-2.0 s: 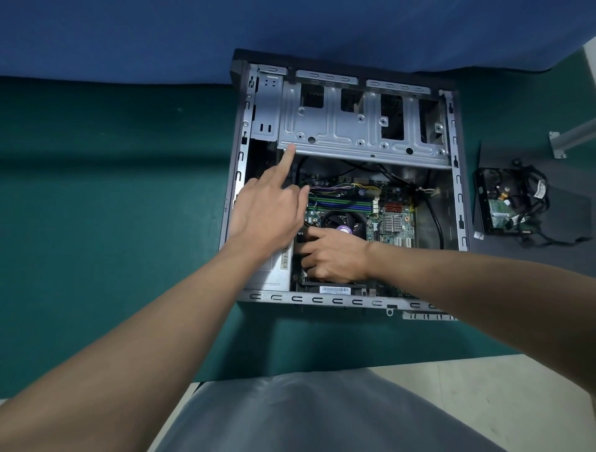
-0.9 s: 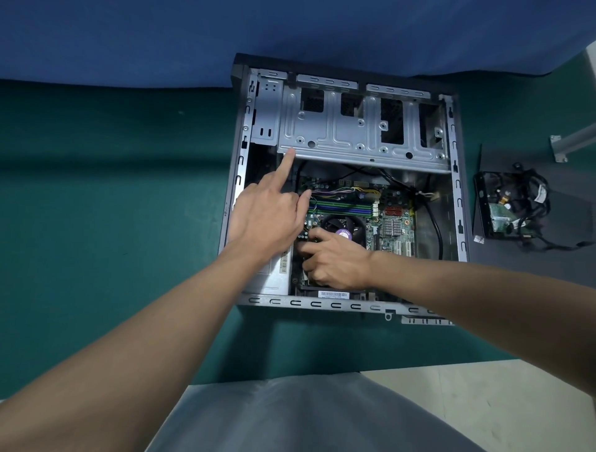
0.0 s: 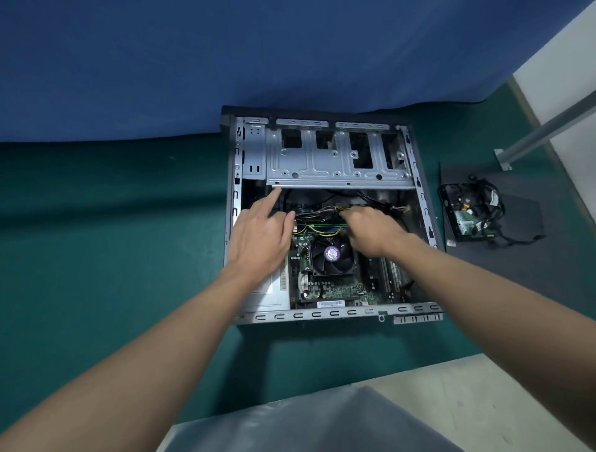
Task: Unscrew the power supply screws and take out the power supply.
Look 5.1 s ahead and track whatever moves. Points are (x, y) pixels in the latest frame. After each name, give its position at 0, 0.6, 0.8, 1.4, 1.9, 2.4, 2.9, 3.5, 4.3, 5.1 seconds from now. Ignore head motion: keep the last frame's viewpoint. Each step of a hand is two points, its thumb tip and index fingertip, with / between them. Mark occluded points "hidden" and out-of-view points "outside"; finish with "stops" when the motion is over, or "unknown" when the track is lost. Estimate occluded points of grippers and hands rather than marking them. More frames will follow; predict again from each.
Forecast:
grey metal power supply with cables: (271, 282) (271, 282) (271, 282) (259, 265) (256, 266) (246, 258) (251, 249) (291, 250) (354, 213) (488, 136)
left hand: (289, 213)/(280, 233) (259, 236)/(244, 204) (247, 247)/(218, 233) (242, 254)/(233, 260) (246, 238)/(233, 235) (244, 200)/(237, 215) (249, 200)/(230, 207) (246, 209)/(227, 208) (280, 118)/(323, 149) (504, 97)/(434, 114)
right hand: (355, 230)/(347, 220) (258, 312)/(289, 254) (254, 333)/(283, 265) (276, 323)/(294, 269) (272, 311)/(280, 245) (259, 294)/(224, 199) (260, 290)/(223, 196) (272, 235)/(282, 218) (402, 179)/(374, 189) (523, 138)/(477, 129)

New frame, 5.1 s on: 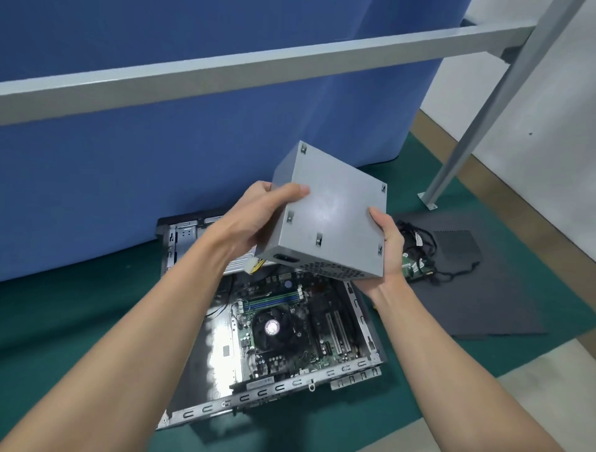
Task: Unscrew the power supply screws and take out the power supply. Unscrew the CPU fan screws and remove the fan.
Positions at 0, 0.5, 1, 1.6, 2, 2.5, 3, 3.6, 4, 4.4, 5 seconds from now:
grey metal power supply with cables: (326, 214) (354, 208) (386, 237) (407, 267) (432, 283) (449, 308) (457, 293) (453, 287) (447, 286) stops
yellow-handled screwdriver: hidden (388, 307) (388, 307) (388, 307) (388, 307) (388, 307) (388, 307) (388, 307) (388, 307) (374, 305) (350, 238)
left hand: (312, 192)/(299, 201) (363, 249)/(334, 174) (370, 272)/(398, 219) (387, 285)/(426, 267) (396, 315)/(426, 274) (362, 274)/(347, 238) (358, 275)/(334, 229) (362, 272)/(335, 229) (320, 261)/(306, 232) (305, 267)/(301, 238) (287, 278)/(284, 249)
right hand: (362, 207)/(336, 204) (380, 166)/(365, 193) (409, 216)/(406, 211) (432, 261)/(440, 247) (447, 288)/(462, 273) (447, 314)/(491, 318) (461, 300)/(471, 304) (470, 306)/(492, 323) (377, 283)/(379, 278) (377, 315)/(387, 307) (352, 241)/(355, 239)

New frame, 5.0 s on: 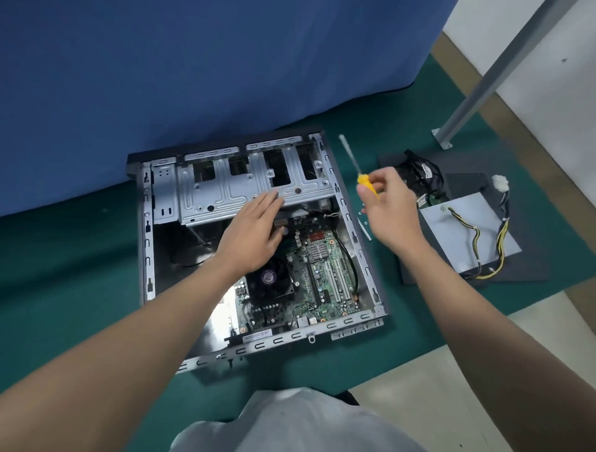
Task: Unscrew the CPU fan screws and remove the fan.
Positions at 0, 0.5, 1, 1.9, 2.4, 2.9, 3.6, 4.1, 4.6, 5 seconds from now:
yellow-handled screwdriver: (363, 180) (296, 230) (285, 238) (286, 237) (278, 240) hidden hidden (276, 249) stops
left hand: (284, 225)/(281, 192) (293, 280)/(269, 234) (298, 294)/(282, 244) stops
right hand: (361, 184)/(365, 182) (303, 214)/(316, 225) (296, 232)/(308, 239) (299, 230)/(308, 237) (285, 228)/(305, 236) (285, 243)/(286, 241) (294, 236)/(295, 239) (287, 229)/(291, 237) (282, 239)/(279, 234) (305, 242)/(306, 245)

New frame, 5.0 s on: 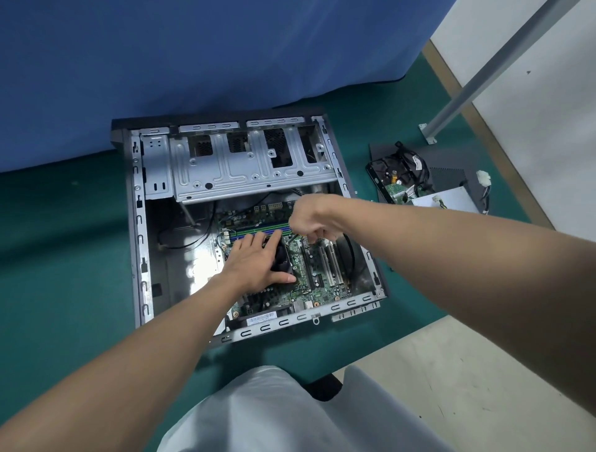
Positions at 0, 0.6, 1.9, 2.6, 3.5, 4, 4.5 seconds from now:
right hand: (308, 226)/(307, 228) (286, 213)/(299, 224) (301, 220)/(307, 223) (296, 223)/(293, 221) (282, 227)/(278, 219) (296, 220)/(298, 223) (296, 213)/(297, 223)

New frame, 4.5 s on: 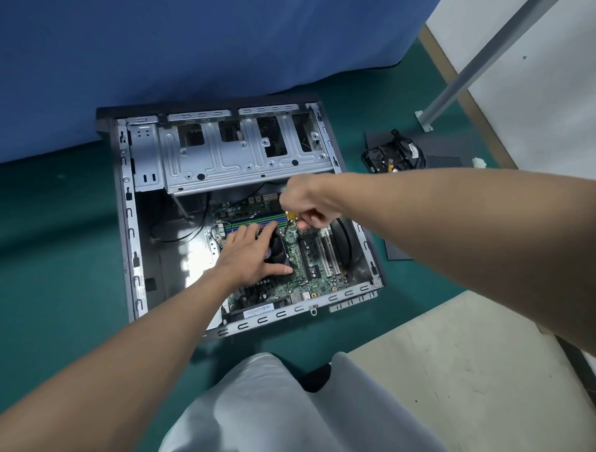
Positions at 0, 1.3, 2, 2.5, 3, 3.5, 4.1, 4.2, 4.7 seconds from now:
right hand: (291, 204)/(292, 214) (268, 211)/(297, 208) (267, 212)/(299, 213) (291, 209)/(293, 211) (291, 211)/(297, 214) (287, 207)/(291, 214) (272, 228)/(297, 220) (277, 206)/(293, 218) (279, 217)/(277, 212)

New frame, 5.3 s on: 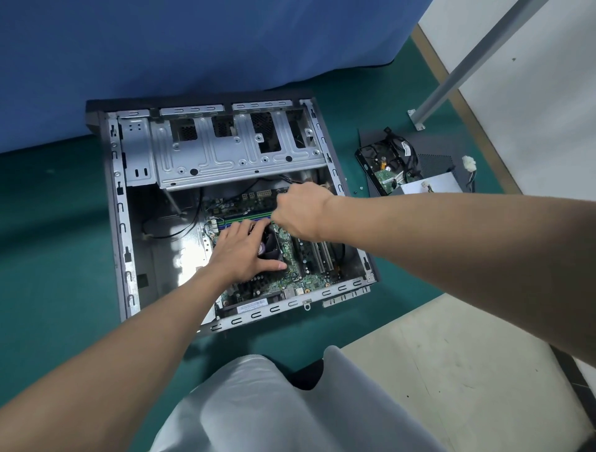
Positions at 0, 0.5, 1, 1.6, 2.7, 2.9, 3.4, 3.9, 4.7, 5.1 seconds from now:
yellow-handled screwdriver: hidden (284, 212) hidden hidden (286, 214) (287, 215) (287, 219) (297, 228) (314, 245) (318, 244)
left hand: (288, 262)/(268, 218) (287, 263)/(267, 216) (287, 264)/(268, 217) (288, 263)/(268, 216) (288, 264)/(268, 216) (288, 263)/(268, 216) (288, 265)/(268, 216) (288, 262)/(266, 216) (273, 266)/(263, 214) (273, 266)/(263, 213)
right hand: (284, 216)/(285, 217) (285, 196)/(287, 212) (266, 221)/(284, 205) (276, 205)/(278, 203) (286, 200)/(285, 211) (288, 206)/(293, 207) (280, 204)/(284, 214) (276, 213)/(270, 213) (310, 235)/(314, 246) (314, 235)/(316, 246)

